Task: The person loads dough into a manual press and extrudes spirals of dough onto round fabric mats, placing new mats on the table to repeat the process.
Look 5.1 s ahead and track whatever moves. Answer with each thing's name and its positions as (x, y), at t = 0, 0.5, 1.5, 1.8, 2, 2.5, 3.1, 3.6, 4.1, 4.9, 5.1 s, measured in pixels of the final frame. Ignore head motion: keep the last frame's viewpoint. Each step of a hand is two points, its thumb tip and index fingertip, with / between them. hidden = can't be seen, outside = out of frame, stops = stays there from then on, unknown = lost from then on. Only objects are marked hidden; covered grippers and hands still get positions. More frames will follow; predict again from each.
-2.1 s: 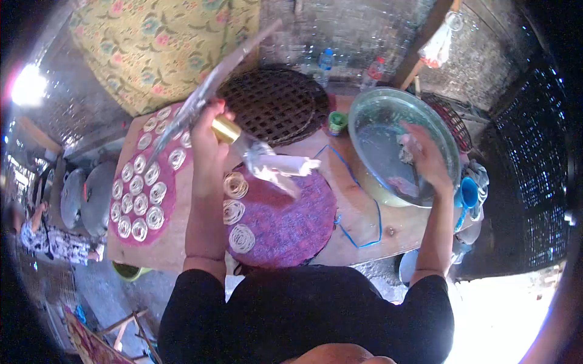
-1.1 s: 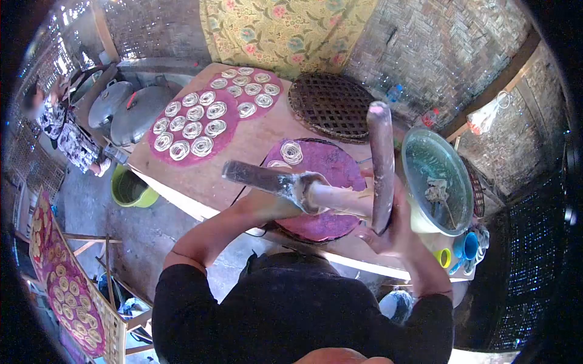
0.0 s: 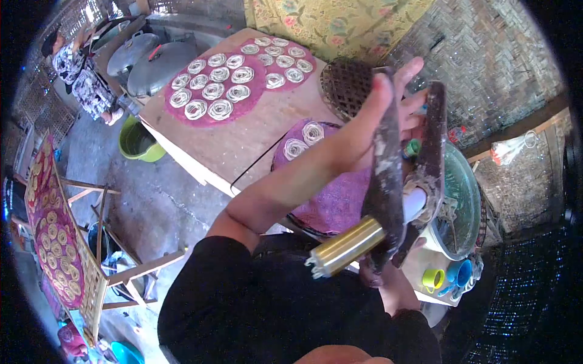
wooden press handle with brass dough cylinder: (378, 223) (333, 191) (326, 183) (337, 196) (340, 191) (329, 184) (351, 190) (362, 201) (366, 208) (382, 196) (386, 194)
wooden press handle with white plunger: (425, 187) (368, 176) (348, 173) (356, 183) (360, 181) (345, 174) (372, 177) (379, 190) (381, 197) (395, 186) (396, 185)
left hand: (365, 71)/(421, 69) (329, 104)/(351, 114) (297, 94)/(314, 98) (311, 113)/(326, 117) (318, 106)/(331, 114) (301, 103)/(316, 111) (322, 109)/(344, 115) (337, 117)/(351, 126) (337, 120)/(352, 130) (362, 114)/(372, 126) (366, 120)/(373, 132)
right hand: (404, 226)/(345, 220) (393, 209)/(352, 219) (371, 208)/(351, 221) (377, 219)/(362, 230) (378, 218)/(363, 231) (366, 206)/(352, 222) (397, 202)/(372, 217) (403, 216)/(385, 238) (402, 224)/(387, 244) (416, 209)/(395, 225) (415, 205)/(403, 229)

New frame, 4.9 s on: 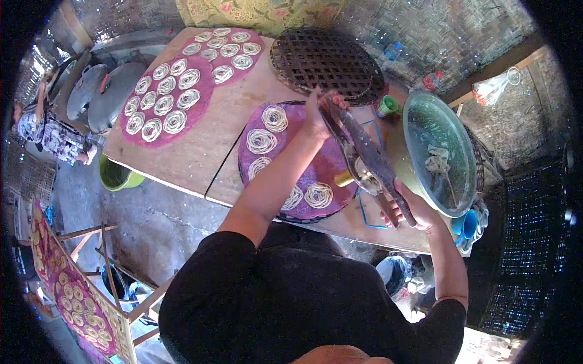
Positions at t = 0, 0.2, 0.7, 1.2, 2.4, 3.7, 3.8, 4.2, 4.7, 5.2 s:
wooden press handle with brass dough cylinder: (359, 172) (364, 167) (369, 162) (363, 165) (303, 151) (330, 145) (325, 139) (335, 140) (334, 145) (315, 132)
wooden press handle with white plunger: (371, 157) (373, 155) (377, 150) (370, 154) (310, 137) (335, 132) (331, 126) (342, 127) (337, 132) (325, 119)
left hand: (318, 86)/(331, 96) (325, 90)/(335, 102) (330, 80)/(335, 89) (323, 90)/(331, 99) (240, 80)/(244, 89) (279, 78)/(284, 90) (275, 69)/(280, 81) (279, 69)/(285, 81) (288, 80)/(289, 90) (249, 59)/(260, 71)
right hand: (401, 179)/(381, 199) (398, 174)/(391, 201) (402, 172)/(397, 196) (393, 173)/(389, 194) (342, 142)/(346, 173) (362, 140)/(366, 167) (359, 136)/(365, 166) (371, 134)/(374, 164) (366, 143)/(368, 163) (355, 130)/(355, 149)

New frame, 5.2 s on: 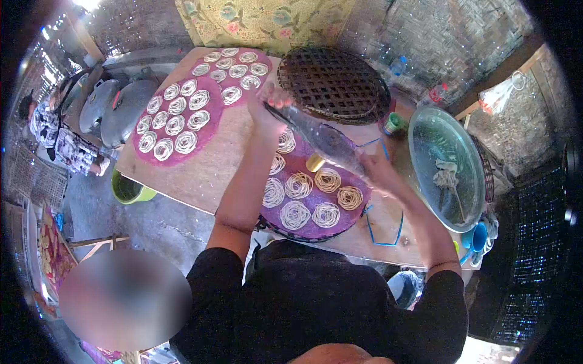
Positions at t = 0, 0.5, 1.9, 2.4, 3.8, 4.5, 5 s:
wooden press handle with brass dough cylinder: (320, 155) (316, 217) (353, 11) (427, 146) (413, 85) (323, 75) (345, 98)
wooden press handle with white plunger: (329, 142) (306, 208) (414, 116) (418, 221) (353, 88) (254, 99) (250, 95)
dough-covered wooden spatula: (447, 179) (447, 179) (451, 172) (454, 175) (463, 139) (393, 106) (386, 107)
left hand: (254, 84)/(265, 96) (324, 232)/(332, 206) (363, 16)/(360, 16) (432, 152)/(427, 158) (417, 90)/(421, 79) (344, 84)/(348, 76) (350, 106)/(357, 73)
right hand: (359, 152)/(360, 170) (350, 194)/(354, 199) (451, 169)/(456, 175) (477, 194)/(477, 195) (494, 203)/(484, 184) (461, 176)/(461, 141) (432, 147)/(421, 113)

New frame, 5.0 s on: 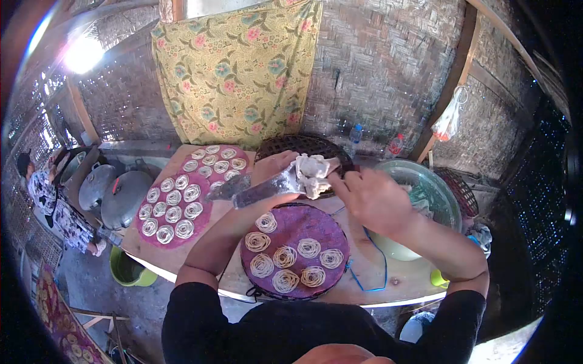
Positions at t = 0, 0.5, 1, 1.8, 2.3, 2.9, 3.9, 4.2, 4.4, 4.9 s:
wooden press handle with brass dough cylinder: (296, 179) (291, 172) (264, 159) (304, 175) (327, 168) (351, 156) (293, 187) (318, 229) (318, 232) (307, 216)
wooden press handle with white plunger: (232, 187) (227, 184) (228, 192) (253, 192) (270, 192) (335, 207) (375, 233) (383, 213) (362, 214) (351, 194)
dough-covered wooden spatula: (323, 177) (316, 170) (316, 166) (324, 159) (337, 170) (405, 153) (420, 212) stops
left hand: (301, 184)/(301, 159) (296, 166)/(291, 154) (283, 165)/(280, 157) (322, 170)/(318, 157) (332, 169)/(327, 152) (369, 160)/(358, 146) (310, 190)/(303, 185) (334, 239)/(333, 220) (334, 249)/(332, 235) (314, 242)/(316, 210)
right hand: (356, 193)/(340, 175) (351, 181)/(335, 162) (370, 188)/(356, 168) (343, 210)/(344, 189) (362, 208)/(360, 197) (429, 199)/(419, 190) (395, 217)/(362, 219) (382, 220)/(393, 180) (357, 251)/(370, 191) (386, 222)/(343, 245)

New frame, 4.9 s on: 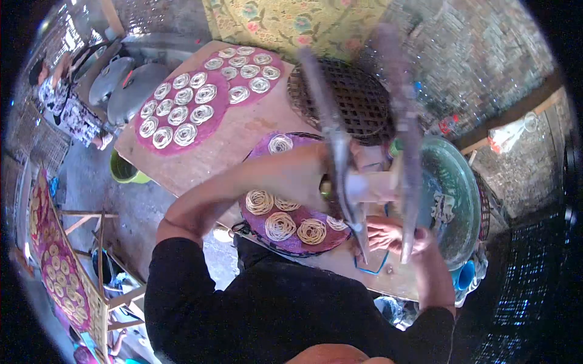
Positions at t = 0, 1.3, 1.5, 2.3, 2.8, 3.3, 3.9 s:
wooden press handle with brass dough cylinder: (342, 177) (316, 149) (303, 144) (332, 140) (338, 132) (336, 137) (350, 150)
wooden press handle with white plunger: (405, 168) (326, 129) (315, 128) (342, 124) (345, 119) (342, 125) (360, 139)
left hand: (338, 218)/(358, 173) (259, 81)/(275, 81) (253, 75)/(269, 77) (294, 77)/(300, 81) (293, 72)/(300, 76) (296, 80)/(301, 85) (314, 83)/(321, 92)
right hand: (433, 231)/(365, 225) (352, 146)/(346, 172) (340, 148)/(338, 174) (365, 137)/(359, 163) (370, 128)/(371, 156) (365, 137)/(366, 162) (387, 151)/(377, 182)

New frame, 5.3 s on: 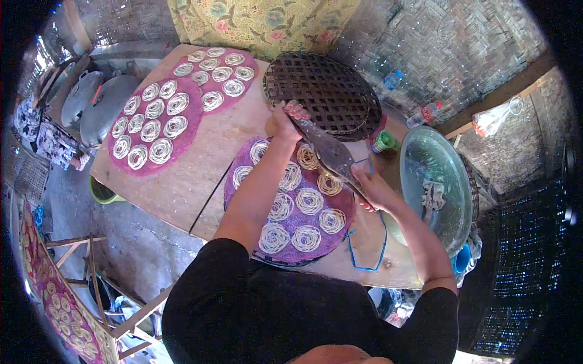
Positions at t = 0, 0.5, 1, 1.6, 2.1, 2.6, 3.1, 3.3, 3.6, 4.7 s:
wooden press handle with brass dough cylinder: (330, 166) (462, 196) (423, 225) (244, 218) (220, 193) (128, 214) (110, 232) (113, 216) (114, 210) (131, 266)
wooden press handle with white plunger: (334, 155) (492, 183) (445, 212) (250, 207) (224, 179) (128, 202) (104, 222) (108, 205) (109, 198) (125, 255)
round pink fabric mat: hidden hidden hidden hidden hidden hidden hidden hidden (395, 115) (297, 175)
left hand: (287, 98)/(287, 109) (253, 49)/(276, 52) (390, 225)/(397, 196) (260, 221)/(258, 201) (237, 200)/(229, 182) (141, 208)/(136, 199) (116, 224)/(108, 218) (121, 207)/(112, 200) (118, 198)/(112, 193) (135, 255)/(124, 248)
right hand: (355, 167)/(356, 191) (456, 229)/(438, 218) (430, 275)/(417, 262) (435, 267)/(427, 249) (378, 230)/(365, 233) (379, 106)/(379, 106) (385, 109)/(388, 112) (389, 102)/(391, 106) (407, 85)/(409, 87) (373, 145)/(375, 135)

